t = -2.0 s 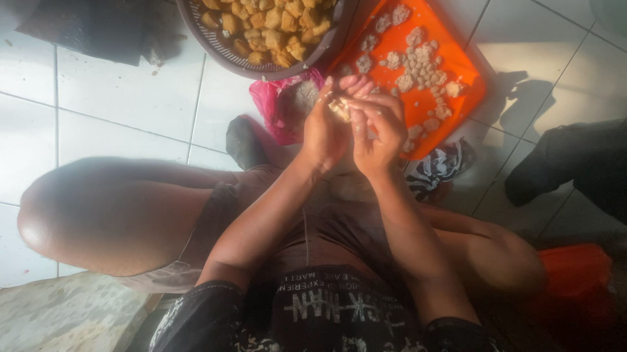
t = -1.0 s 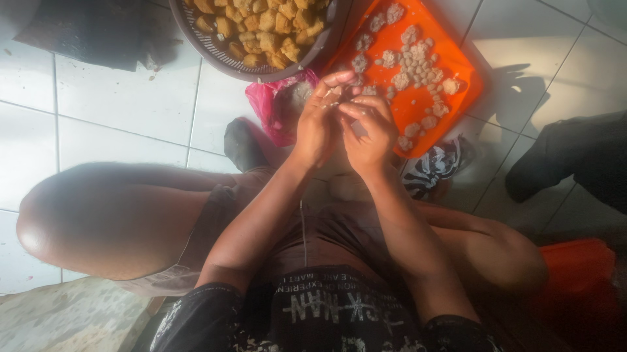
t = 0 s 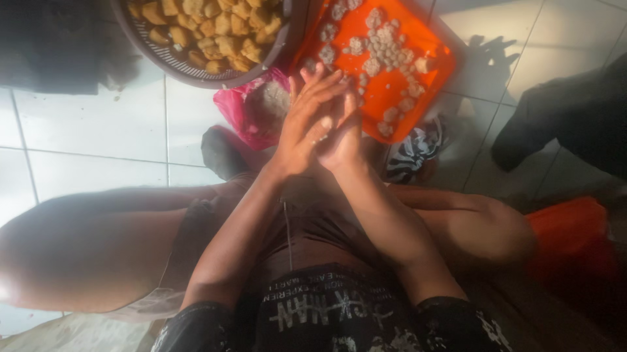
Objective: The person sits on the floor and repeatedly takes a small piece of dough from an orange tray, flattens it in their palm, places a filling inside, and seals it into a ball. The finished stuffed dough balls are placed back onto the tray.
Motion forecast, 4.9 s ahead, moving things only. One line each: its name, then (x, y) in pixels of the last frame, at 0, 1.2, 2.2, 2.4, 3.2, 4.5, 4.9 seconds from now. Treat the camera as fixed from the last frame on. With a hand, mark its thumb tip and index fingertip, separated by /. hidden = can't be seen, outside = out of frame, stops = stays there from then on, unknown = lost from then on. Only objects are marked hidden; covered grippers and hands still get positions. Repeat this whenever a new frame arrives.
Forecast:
pale dough lump: hidden hidden (441, 78) (468, 77) (413, 85) (428, 71) hidden
left hand: (329, 121)/(341, 91) (315, 100)/(322, 92) (316, 97)/(320, 89) (318, 98)/(323, 90) (312, 101)/(317, 93) (274, 80)/(293, 70) (263, 77)/(293, 68)
right hand: (352, 89)/(324, 70) (374, 91)/(382, 89) (448, 64)/(447, 62) (486, 61)/(473, 61) (395, 73)/(403, 71) (443, 43)/(432, 58) (273, 127)/(270, 99)

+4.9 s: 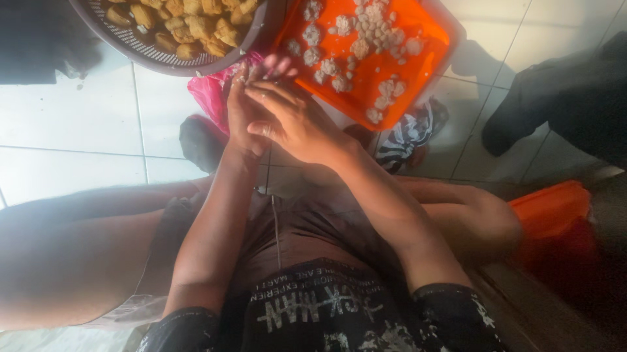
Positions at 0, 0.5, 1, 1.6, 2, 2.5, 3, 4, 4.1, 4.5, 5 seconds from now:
left hand: (239, 65)/(272, 54) (244, 69)/(254, 63) (254, 66)/(262, 62) (267, 72)/(281, 75) (271, 73)/(287, 73) (263, 74)/(281, 79) (259, 72)/(276, 78) (261, 74)/(277, 81) (261, 75)/(278, 81) (264, 65)/(283, 73) (269, 73)/(289, 84)
right hand: (252, 122)/(247, 91) (404, 55)/(409, 45) (385, 38)/(398, 25) (383, 45)/(386, 34) (371, 62)/(364, 50) (343, 72)/(346, 54) (386, 61)/(400, 49) (366, 61)/(371, 51) (360, 59)/(366, 49) (330, 38)/(338, 24) (289, 100)/(287, 74)

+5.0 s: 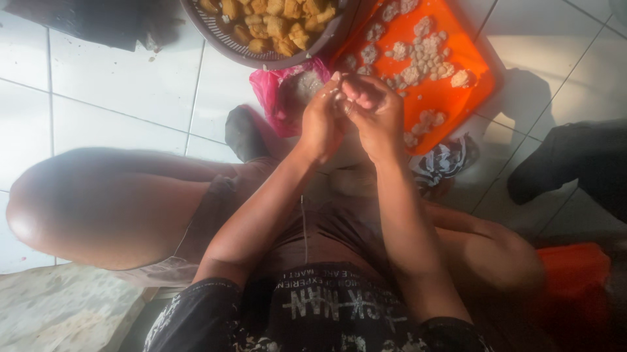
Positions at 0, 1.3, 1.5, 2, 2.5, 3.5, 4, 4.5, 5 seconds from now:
left hand: (334, 77)/(350, 91) (325, 77)/(335, 90) (324, 75)/(335, 91) (331, 81)/(341, 95) (324, 74)/(340, 78) (331, 76)/(347, 90) (324, 75)/(338, 86) (320, 74)/(335, 75) (318, 78)/(334, 72)
right hand: (344, 106)/(349, 81) (403, 90)/(411, 69) (398, 92)/(401, 67) (401, 87)/(400, 86) (342, 106)/(342, 92) (344, 101)/(344, 96) (342, 106)/(349, 102) (336, 112)/(329, 92) (340, 99)/(343, 86)

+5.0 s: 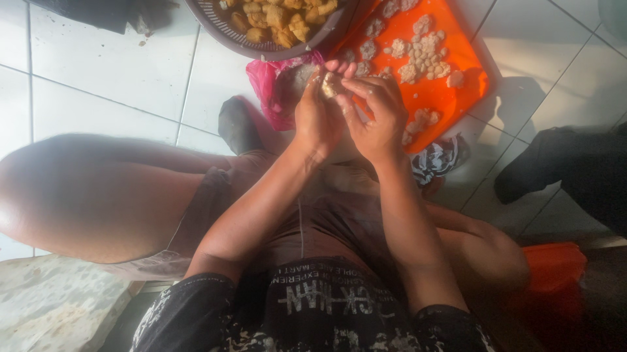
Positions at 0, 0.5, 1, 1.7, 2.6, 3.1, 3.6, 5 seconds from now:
pale dough lump: (330, 85) (330, 88) (328, 93) (328, 93) (465, 99) (455, 101) (446, 102) (446, 102)
pale dough lump: (456, 79) (456, 79) (456, 79) (456, 79) (456, 79) (456, 79) (460, 78) (354, 88)
left hand: (317, 72)/(334, 67) (319, 75)/(334, 79) (322, 78)/(340, 57) (309, 79)/(344, 69) (334, 97)/(351, 70) (350, 95)/(362, 65) (337, 94)/(345, 69) (339, 71)/(360, 71)
right hand: (340, 94)/(345, 81) (340, 94)/(348, 87) (353, 93)/(358, 80) (323, 102)/(334, 87) (476, 76)/(470, 75) (478, 79)/(487, 70) (479, 54)/(480, 50) (352, 94)/(367, 75)

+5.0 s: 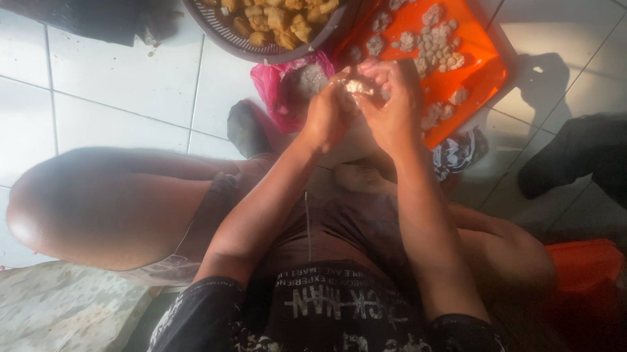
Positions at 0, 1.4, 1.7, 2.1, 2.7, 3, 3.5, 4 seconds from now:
pale dough lump: (359, 88) (335, 92) (331, 98) (335, 96) (339, 86) (342, 84) (338, 84) (340, 90)
left hand: (341, 71)/(362, 71) (319, 76)/(340, 69) (319, 76)/(341, 72) (323, 73)/(342, 73) (326, 78)/(345, 69) (334, 73)/(349, 70) (330, 73)/(343, 69) (325, 77)/(343, 66)
right hand: (357, 94)/(371, 74) (406, 89)/(411, 73) (393, 76)/(393, 51) (406, 74)/(412, 58) (348, 97)/(344, 78) (349, 96)/(346, 87) (343, 95)/(339, 89) (348, 94)/(350, 84)

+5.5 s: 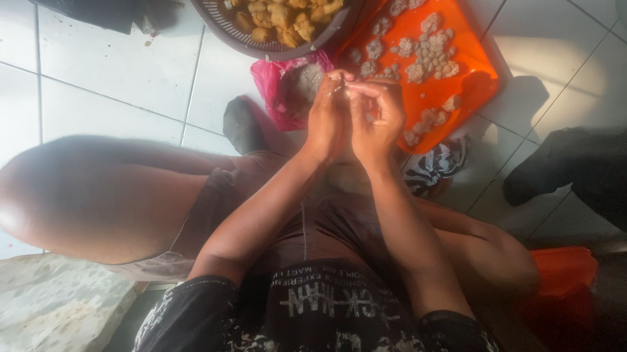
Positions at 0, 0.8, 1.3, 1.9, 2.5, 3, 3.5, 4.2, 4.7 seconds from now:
pale dough lump: (344, 88) (349, 103) (441, 98) (536, 92) hidden hidden (475, 93) (479, 89) (479, 89)
left hand: (334, 78)/(350, 79) (338, 81)/(359, 82) (386, 112)/(396, 86) (373, 101)/(380, 91) (362, 97)/(368, 85) (358, 103)/(361, 94) (365, 110)/(375, 101) (363, 98)/(374, 92) (349, 66)/(371, 62)
right hand: (349, 92)/(353, 85) (351, 108)/(355, 96) (400, 65)/(372, 54) (575, 69)/(556, 57) (472, 68)/(473, 67) (449, 69)/(455, 52) (489, 72)/(477, 76) (461, 66)/(451, 62) (384, 88)/(367, 84)

